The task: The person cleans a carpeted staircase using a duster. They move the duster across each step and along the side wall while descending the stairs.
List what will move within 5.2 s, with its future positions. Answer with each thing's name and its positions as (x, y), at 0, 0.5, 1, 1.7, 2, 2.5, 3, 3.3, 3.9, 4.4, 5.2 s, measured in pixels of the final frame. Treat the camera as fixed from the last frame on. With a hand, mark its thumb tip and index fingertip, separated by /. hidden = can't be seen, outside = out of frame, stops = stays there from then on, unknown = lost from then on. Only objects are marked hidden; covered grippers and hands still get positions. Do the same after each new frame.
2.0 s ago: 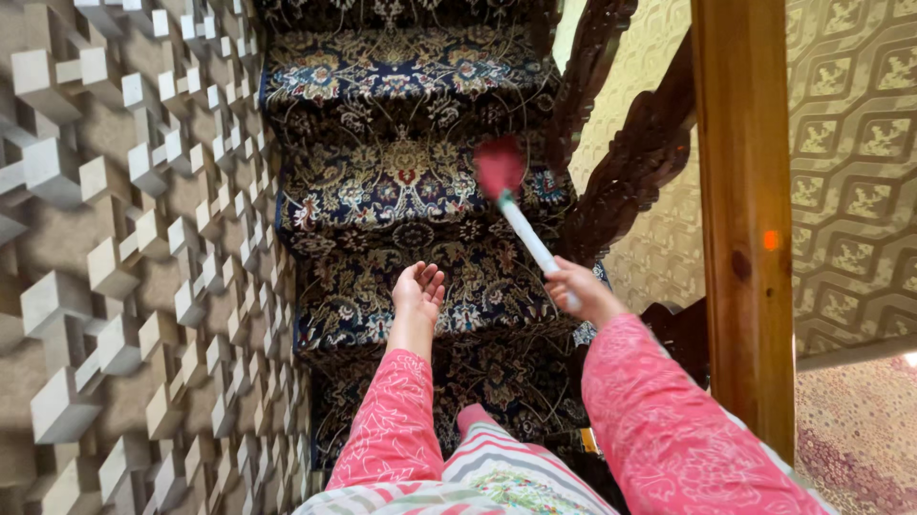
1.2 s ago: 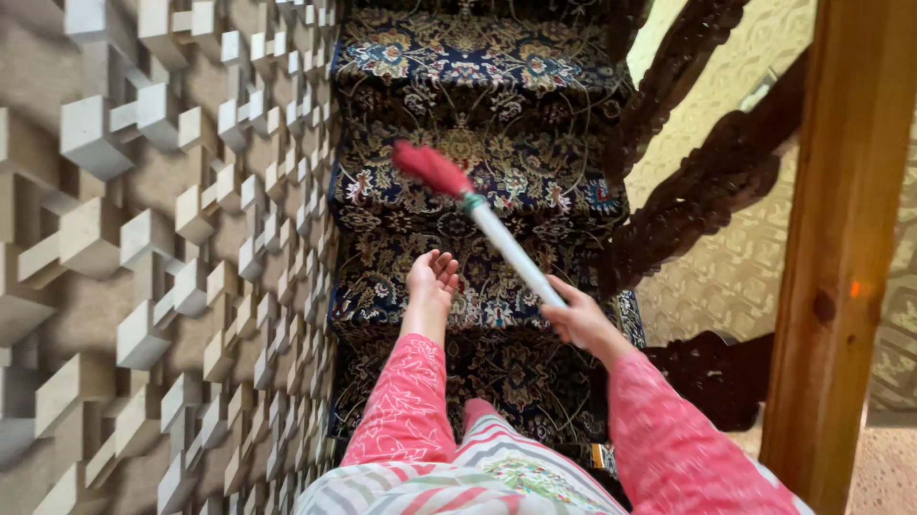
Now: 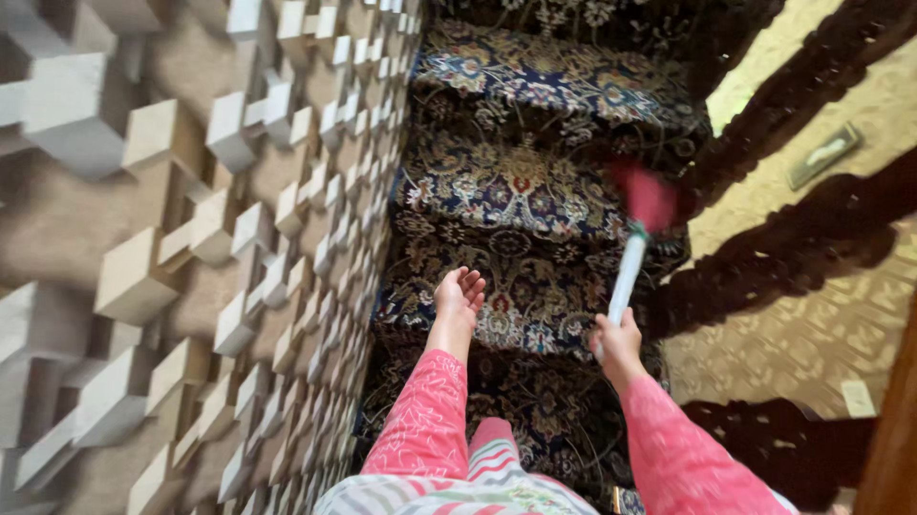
red duster with white handle: (636, 240) (425, 191) (480, 165) (481, 173) (516, 158) (498, 194) (484, 192) (519, 176) (500, 213) (473, 199) (492, 186)
left hand: (456, 269)/(464, 270) (368, 295)/(374, 294) (409, 290)/(416, 289) (417, 293)/(425, 292) (423, 295)/(429, 294) (434, 295)/(439, 294) (441, 301)/(447, 299) (439, 299)/(445, 297) (434, 299)/(440, 297) stops
right hand: (598, 313)/(608, 306) (438, 257)/(440, 242) (575, 237)/(565, 210) (557, 208)/(547, 195) (680, 190)/(659, 166) (648, 206)/(622, 190) (579, 215)/(562, 199) (694, 188)/(666, 166) (665, 212)/(636, 191) (595, 220)/(577, 205) (662, 180)/(632, 158)

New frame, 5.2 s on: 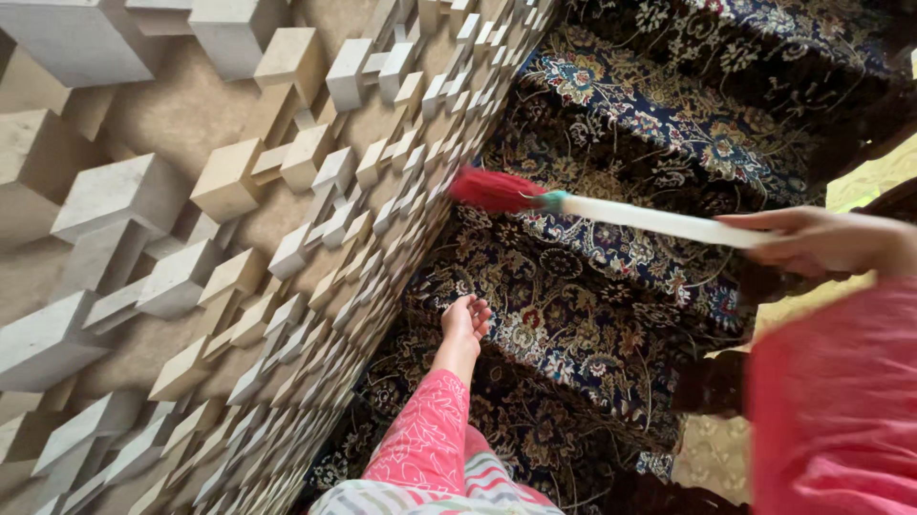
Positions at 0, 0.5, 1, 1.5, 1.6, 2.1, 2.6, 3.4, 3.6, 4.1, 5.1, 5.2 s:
red duster with white handle: (570, 205) (532, 187) (589, 147) (606, 191) (610, 189) (560, 265) (559, 264) (572, 305) (530, 305) (704, 358) (686, 304) (623, 257)
left hand: (468, 297)/(473, 298) (464, 299)/(471, 300) (473, 301)/(479, 302) (469, 301)/(475, 302) (471, 302)/(477, 302) (488, 295)/(496, 295) (481, 303)/(487, 304) (504, 304)/(512, 306) (514, 306)/(523, 307) (509, 307)/(517, 309) (475, 296)/(481, 298) (457, 289)/(463, 291)
right hand: (751, 258)/(726, 225) (655, 219)/(634, 192) (689, 213)/(676, 189) (782, 262)/(760, 243) (717, 246)/(696, 246) (716, 366)/(697, 330) (628, 357)/(624, 328) (609, 422)/(618, 389) (622, 455)/(617, 409) (684, 432)/(685, 424) (641, 322)/(648, 330) (578, 290)/(590, 289)

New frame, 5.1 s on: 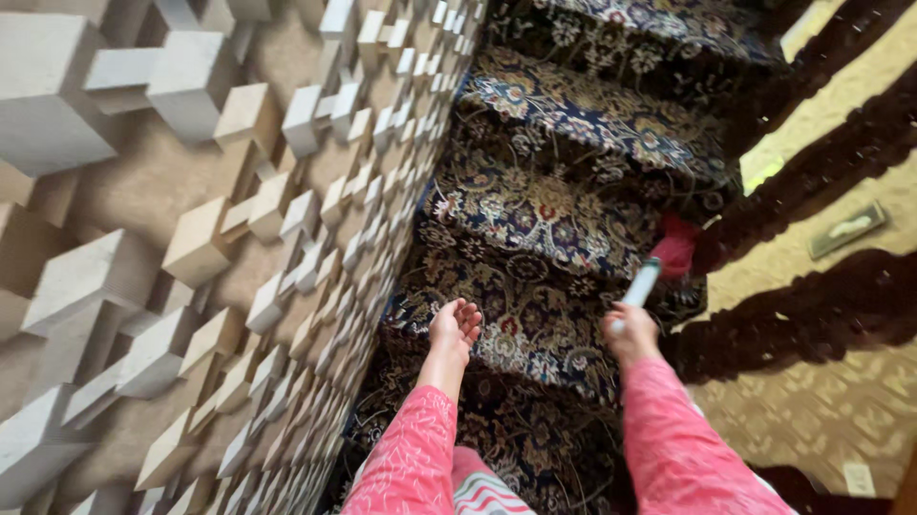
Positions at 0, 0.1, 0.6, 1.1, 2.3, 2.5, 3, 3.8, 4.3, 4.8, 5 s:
red duster with white handle: (649, 272) (585, 239) (474, 218) (481, 224) (524, 91) (475, 73) (524, 186) (537, 224) (506, 241) (556, 268) (533, 326)
left hand: (455, 301)/(461, 302) (436, 298)/(443, 299) (453, 287)/(460, 287) (442, 292)/(449, 291) (428, 298)/(434, 296) (425, 298)/(431, 297) (455, 301)/(460, 300) (447, 314)/(453, 313) (458, 309)/(462, 310) (520, 310)/(520, 319) (534, 312)/(536, 325)
right hand: (613, 296)/(620, 302) (551, 277)/(561, 275) (570, 292)/(558, 264) (572, 285)/(558, 258) (613, 74)/(604, 49) (562, 91)/(551, 71) (588, 240)/(583, 229) (667, 265)/(649, 248) (600, 312)/(589, 288) (665, 375)/(654, 344) (700, 468)/(680, 434)

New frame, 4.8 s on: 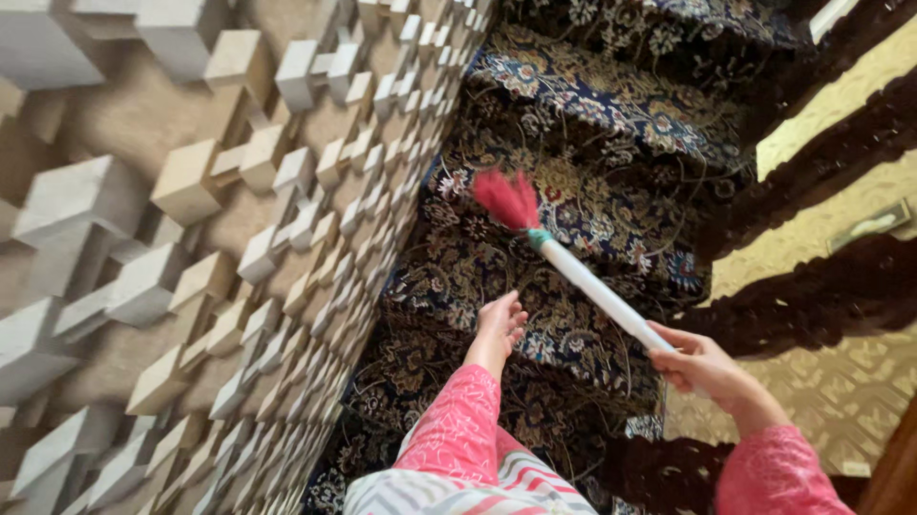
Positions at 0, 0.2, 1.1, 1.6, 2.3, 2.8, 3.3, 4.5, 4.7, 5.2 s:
red duster with white handle: (549, 249) (524, 305) (552, 447) (572, 468) (567, 445) (580, 293) (687, 301) (556, 247) (550, 234) (630, 268)
left hand: (513, 291)/(513, 300) (527, 293)/(529, 307) (485, 198)/(485, 211) (402, 138)/(412, 163) (380, 132)/(387, 155) (372, 216)/(412, 227) (411, 269)/(419, 280) (500, 239)/(474, 237) (511, 256)/(501, 263) (512, 272)/(508, 280)
right hand: (652, 357)/(644, 327) (680, 450)/(664, 417) outside outside outside (561, 416)/(571, 405) (621, 378)/(639, 367) (557, 333)/(561, 310) (576, 346)/(581, 311) (588, 344)/(598, 332)

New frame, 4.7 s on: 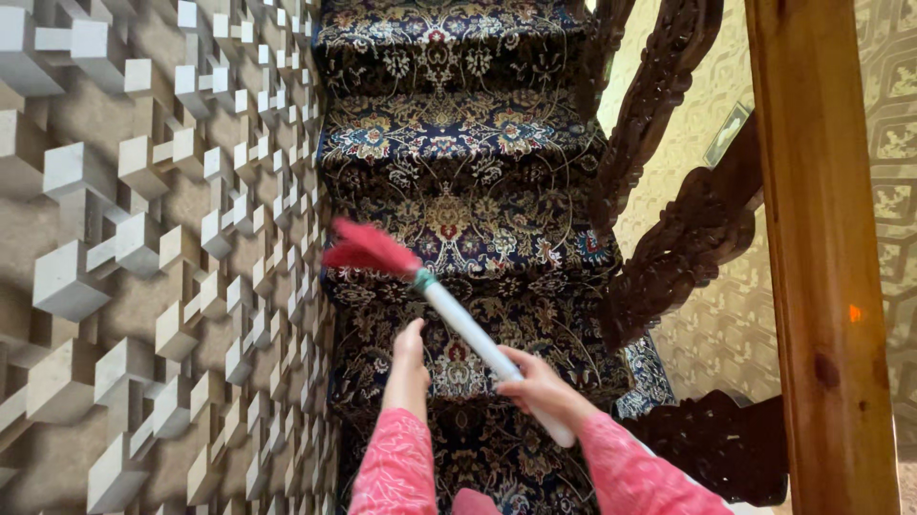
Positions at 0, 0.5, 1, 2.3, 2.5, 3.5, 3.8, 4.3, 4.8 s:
red duster with white handle: (431, 290) (529, 278) (543, 247) (562, 274) (571, 294) (391, 310) (563, 267) (354, 273) (383, 228)
left hand: (420, 316)/(421, 322) (430, 328)/(434, 335) (461, 328)/(466, 330) (408, 356)/(418, 355) (406, 358)/(416, 357) (379, 359)/(389, 358) (380, 364)/(390, 362) (306, 401)/(316, 397) (381, 369)/(389, 367)
right hand: (499, 386)/(494, 346) (524, 367)/(531, 348) (582, 359)/(580, 339) (535, 346)/(536, 347) (513, 366)/(518, 368) (467, 435)/(475, 387) (534, 353)/(551, 337) (384, 355)/(393, 319) (485, 293)/(476, 256)

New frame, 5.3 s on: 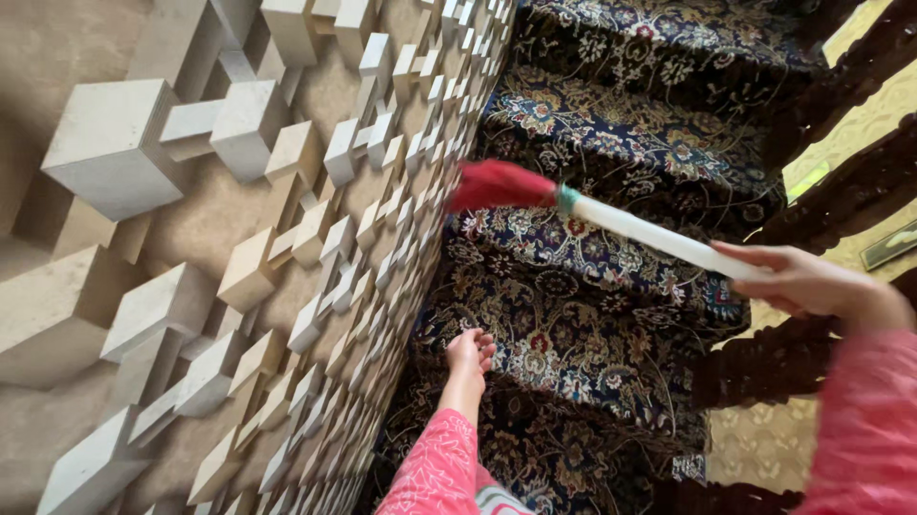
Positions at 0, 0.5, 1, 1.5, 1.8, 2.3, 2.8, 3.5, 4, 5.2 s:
red duster with white handle: (580, 206) (548, 259) (553, 268) (604, 254) (530, 294) (732, 335) (523, 286) (584, 254) (536, 292) (684, 308)
left hand: (475, 330)/(481, 330) (476, 325)/(483, 326) (490, 324)/(497, 325) (496, 322)/(504, 324) (501, 323)/(508, 324) (529, 318)/(536, 321) (520, 310)/(528, 314) (443, 303)/(451, 304) (496, 307)/(504, 310) (508, 310)/(516, 314)
right hand: (724, 288)/(707, 247) (714, 311)/(686, 275) (635, 343)/(626, 309) (638, 351)/(649, 315) (627, 392)/(621, 350) (713, 423)/(727, 404) (588, 403)/(591, 365) (560, 325)/(577, 307) (665, 415)/(652, 370) (650, 378)/(661, 368)

